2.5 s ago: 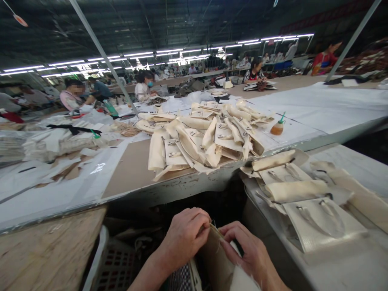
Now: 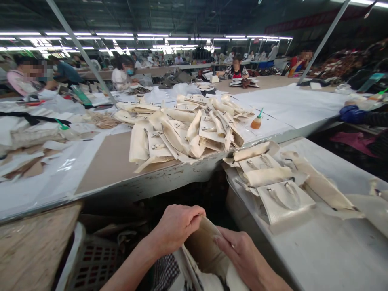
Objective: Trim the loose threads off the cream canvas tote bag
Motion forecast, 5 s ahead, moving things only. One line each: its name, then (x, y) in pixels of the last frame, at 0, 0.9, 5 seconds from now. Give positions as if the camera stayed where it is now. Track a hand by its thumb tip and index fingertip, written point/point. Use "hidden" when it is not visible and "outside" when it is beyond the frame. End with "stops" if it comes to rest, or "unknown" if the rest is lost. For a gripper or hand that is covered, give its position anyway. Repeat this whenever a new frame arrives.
cream canvas tote bag: (205, 259) (209, 260) outside
left hand: (197, 216)/(204, 221) (201, 220)/(205, 226) outside/(188, 286)
right hand: (215, 236)/(208, 242) (211, 226)/(208, 237) (204, 285)/(192, 244)

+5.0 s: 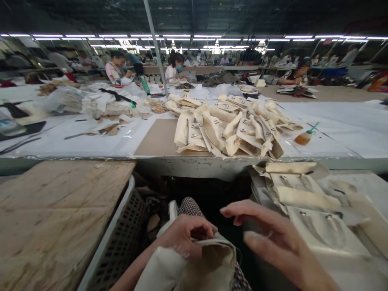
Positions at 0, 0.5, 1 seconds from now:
cream canvas tote bag: (194, 266) (185, 241) (188, 233)
left hand: (204, 257)/(212, 243) (195, 230)/(200, 218) (199, 222)/(199, 214)
right hand: (233, 243)/(225, 213) (216, 219)/(208, 216) (215, 211)/(208, 207)

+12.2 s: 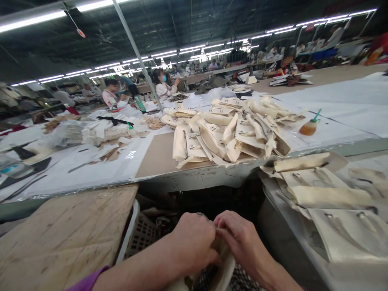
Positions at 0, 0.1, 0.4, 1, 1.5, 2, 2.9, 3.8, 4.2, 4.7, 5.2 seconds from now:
cream canvas tote bag: (215, 272) (220, 264) (225, 254) (219, 251) (226, 242) (218, 238) (221, 240) (220, 240) (221, 240) (222, 241) (225, 234)
left hand: (220, 255)/(211, 244) (215, 236)/(213, 236) (212, 226)/(212, 237) (208, 223)/(206, 239) (207, 224)/(208, 237) (206, 225)/(216, 218) (209, 222)/(217, 224) (212, 216)/(215, 222) (213, 215)/(214, 226) (217, 215)/(215, 224) (218, 209)/(223, 213)
right hand: (220, 228)/(219, 235) (223, 226)/(223, 233) (225, 223)/(224, 231) (231, 242)/(226, 206) (229, 223)/(218, 205) (218, 218)/(211, 215) (224, 216)/(220, 213) (222, 212)/(222, 215) (223, 209)/(223, 214) (223, 211)/(222, 213) (225, 218)/(226, 204)

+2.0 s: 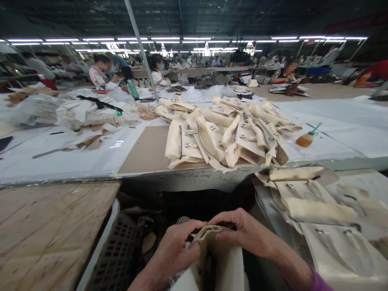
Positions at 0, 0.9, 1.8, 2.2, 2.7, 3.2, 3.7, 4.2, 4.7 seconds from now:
cream canvas tote bag: (213, 264) (216, 264) (215, 265) (216, 265) (218, 266) (221, 258) (223, 260) (225, 259) (229, 252)
left hand: (199, 244)/(211, 236) (202, 239)/(211, 242) (208, 233)/(210, 239) (208, 231)/(207, 244) (213, 231)/(210, 242) (214, 224)/(219, 229) (219, 223)/(220, 236) (221, 218)/(222, 228) (222, 221)/(225, 225)
right hand: (215, 238)/(207, 233) (220, 233)/(216, 229) (219, 228)/(220, 233) (221, 225)/(221, 231) (221, 227)/(219, 230) (223, 237)/(224, 220) (228, 227)/(223, 233) (239, 249)/(231, 227) (236, 225)/(227, 231)

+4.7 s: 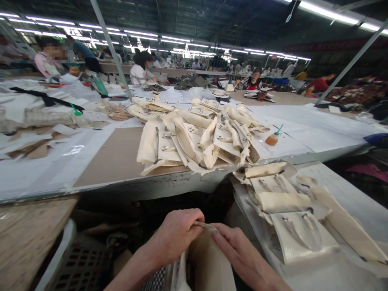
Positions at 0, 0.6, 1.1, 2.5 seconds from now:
cream canvas tote bag: (205, 263) (186, 264) (183, 267) outside
left hand: (198, 230)/(201, 233) (175, 232)/(169, 238) (181, 230)/(181, 238) (176, 243)/(185, 246)
right hand: (212, 231)/(204, 239) (185, 232)/(182, 239) (185, 232)/(184, 246) (184, 241)/(185, 258)

